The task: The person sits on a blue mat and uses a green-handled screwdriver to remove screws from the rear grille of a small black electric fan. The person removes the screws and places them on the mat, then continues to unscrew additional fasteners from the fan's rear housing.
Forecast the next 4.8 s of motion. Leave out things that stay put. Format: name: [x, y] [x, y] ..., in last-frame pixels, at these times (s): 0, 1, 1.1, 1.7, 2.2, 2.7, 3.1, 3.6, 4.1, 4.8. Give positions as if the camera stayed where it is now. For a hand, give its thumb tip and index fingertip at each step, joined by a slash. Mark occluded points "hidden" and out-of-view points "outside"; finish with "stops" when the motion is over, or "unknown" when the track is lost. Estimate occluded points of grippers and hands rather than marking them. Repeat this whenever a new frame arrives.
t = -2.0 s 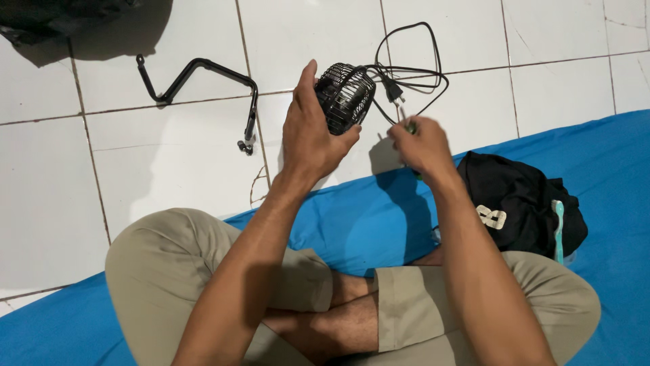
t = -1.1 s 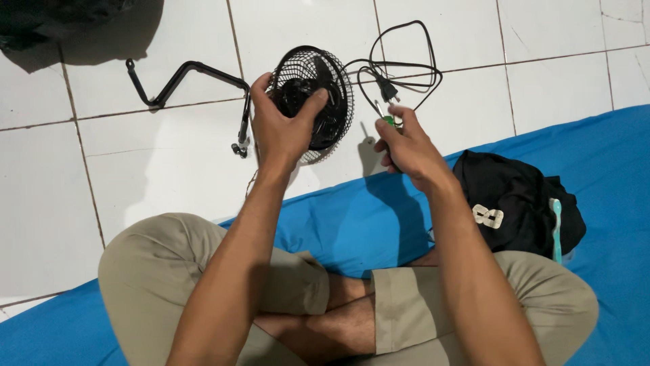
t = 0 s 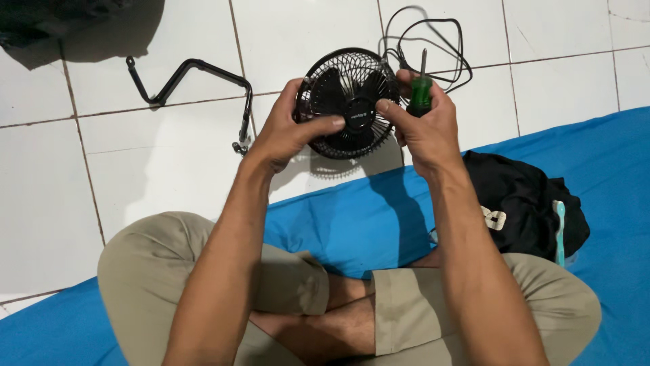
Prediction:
small black electric fan: [348, 103] [337, 119] [336, 119] [316, 94] [331, 100] [333, 101] [335, 101] stops
green-handled screwdriver: [419, 94] [406, 105] [403, 106] [384, 101] [362, 113] [358, 116] [358, 117] [359, 121] [366, 129] [365, 119]
left hand: [342, 123]/[324, 84] [327, 124]/[323, 89] [328, 126]/[323, 94] [329, 118]/[287, 64] [333, 131]/[300, 51] [344, 131]/[309, 66] [343, 131]/[313, 69] [343, 129]/[313, 68] [347, 133]/[323, 67] [341, 132]/[319, 66]
right hand: [379, 105]/[397, 77] [367, 131]/[381, 97] [367, 129]/[381, 98] [371, 117]/[382, 90] [358, 120]/[360, 110] [355, 124]/[359, 112] [356, 121]/[359, 113] [370, 115]/[358, 122] [378, 109]/[353, 135] [355, 122]/[367, 114]

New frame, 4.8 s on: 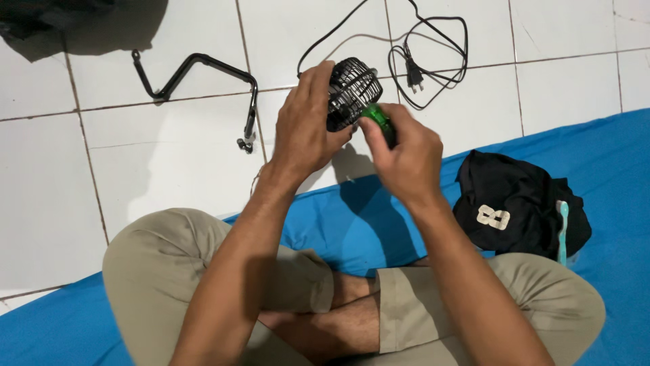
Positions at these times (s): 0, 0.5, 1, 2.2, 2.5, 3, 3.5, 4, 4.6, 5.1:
green-handled screwdriver: [375, 117] [383, 130] [379, 118] [373, 125] [378, 125] [380, 135] [375, 123] [387, 127] [377, 125] [387, 126]
left hand: [350, 130]/[329, 62] [351, 128]/[338, 65] [352, 131]/[334, 63] [354, 133]/[337, 67] [353, 135]/[335, 67] [352, 135]/[338, 70] [352, 136]/[335, 65] [355, 133]/[335, 65] [355, 133]/[360, 67] [357, 134]/[361, 67]
right hand: [365, 120]/[377, 112] [391, 107]/[363, 133] [373, 123]/[378, 119] [371, 119]/[363, 135] [369, 125]/[381, 127] [392, 116]/[364, 135] [371, 115]/[366, 134] [399, 109]/[383, 122] [380, 107]/[368, 137] [402, 107]/[385, 121]

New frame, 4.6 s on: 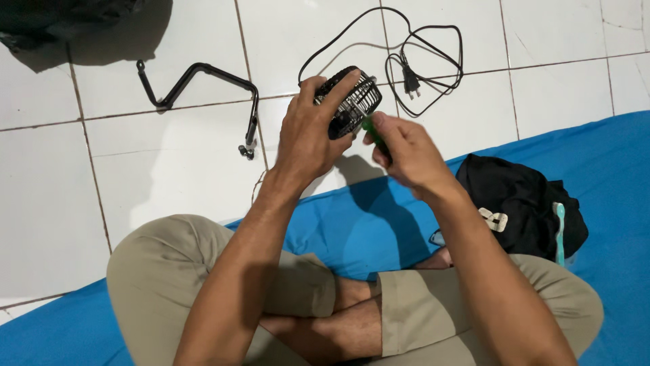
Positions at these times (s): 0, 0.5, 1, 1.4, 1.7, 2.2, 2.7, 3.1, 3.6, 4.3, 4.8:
green-handled screwdriver: [373, 130] [383, 131] [377, 133] [381, 123] [387, 131] [375, 131] [381, 119] [378, 135] [380, 122] [376, 120] [372, 123]
right hand: [375, 112]/[364, 141] [396, 112]/[380, 126] [390, 116]/[370, 145] [369, 128]/[383, 124] [408, 112]/[387, 126] [383, 119]/[367, 143] [372, 123]/[375, 125] [385, 110]/[366, 144] [367, 126]/[386, 117] [376, 124]/[380, 100] [364, 132]/[368, 105]

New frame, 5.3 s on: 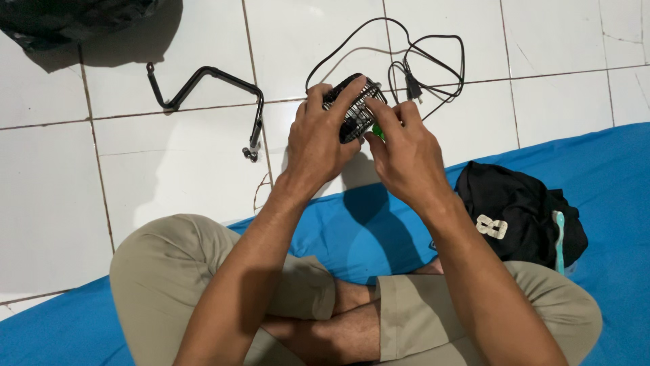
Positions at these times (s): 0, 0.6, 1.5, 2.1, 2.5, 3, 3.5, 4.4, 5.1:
small black electric fan: [353, 108] [354, 109] [348, 106] [339, 102] [338, 105] [335, 108] [334, 124] [340, 118] [339, 111]
green-handled screwdriver: [378, 130] [378, 129] [393, 132] [414, 174] [405, 159] [393, 160] [413, 147] [397, 126] [370, 127]
left hand: [356, 146]/[362, 79] [355, 145]/[362, 81] [357, 143]/[354, 77] [351, 133]/[336, 68] [350, 132]/[330, 65] [350, 130]/[321, 65] [344, 128]/[300, 91] [346, 145]/[309, 92] [345, 136]/[319, 72]
right hand: [371, 138]/[369, 99] [369, 131]/[369, 102] [379, 121]/[374, 93] [403, 145]/[401, 147] [390, 166]/[398, 166] [378, 166]/[387, 165] [396, 138]/[402, 126] [368, 134]/[381, 112] [374, 138]/[368, 122]

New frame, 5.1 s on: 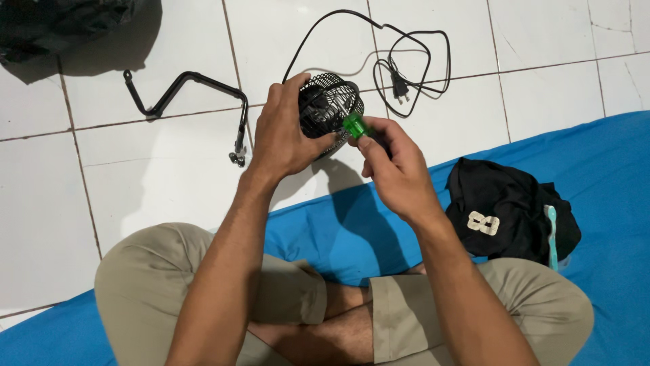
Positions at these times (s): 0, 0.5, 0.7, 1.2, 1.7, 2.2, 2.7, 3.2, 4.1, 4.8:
green-handled screwdriver: [357, 127] [353, 128] [353, 133] [361, 147] [357, 144] [364, 136] [366, 144] [366, 134] [363, 134] [364, 148]
left hand: [334, 137]/[305, 73] [345, 139]/[313, 77] [336, 140]/[310, 78] [342, 148]/[324, 84] [340, 147]/[345, 86] [342, 143]/[342, 86] [343, 146]/[347, 88] [344, 144]/[340, 85] [340, 146]/[326, 78] [343, 149]/[335, 83]
right hand: [362, 138]/[356, 122] [358, 137]/[351, 123] [368, 134]/[352, 126] [370, 125]/[343, 151] [366, 128]/[351, 157] [354, 142]/[368, 139] [375, 127]/[348, 149] [363, 134]/[375, 127] [358, 137]/[363, 132] [372, 127]/[350, 159]

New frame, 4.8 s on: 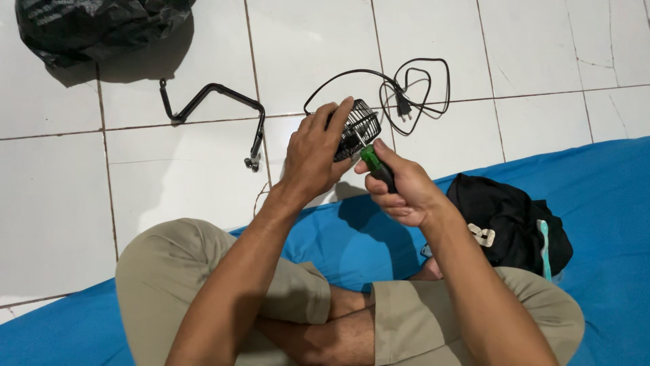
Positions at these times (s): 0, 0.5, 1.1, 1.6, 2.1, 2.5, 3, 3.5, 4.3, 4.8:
green-handled screwdriver: [373, 160] [372, 152] [371, 158] [372, 146] [378, 157] [375, 149] [379, 153] [368, 156] [373, 145] [375, 146]
right hand: [381, 140]/[360, 170] [360, 152]/[379, 158] [380, 137]/[354, 163] [360, 149]/[376, 148] [393, 138]/[362, 154] [366, 151]/[373, 156] [404, 137]/[378, 150] [376, 145]/[361, 167] [376, 152]/[377, 150] [372, 148]/[379, 137]

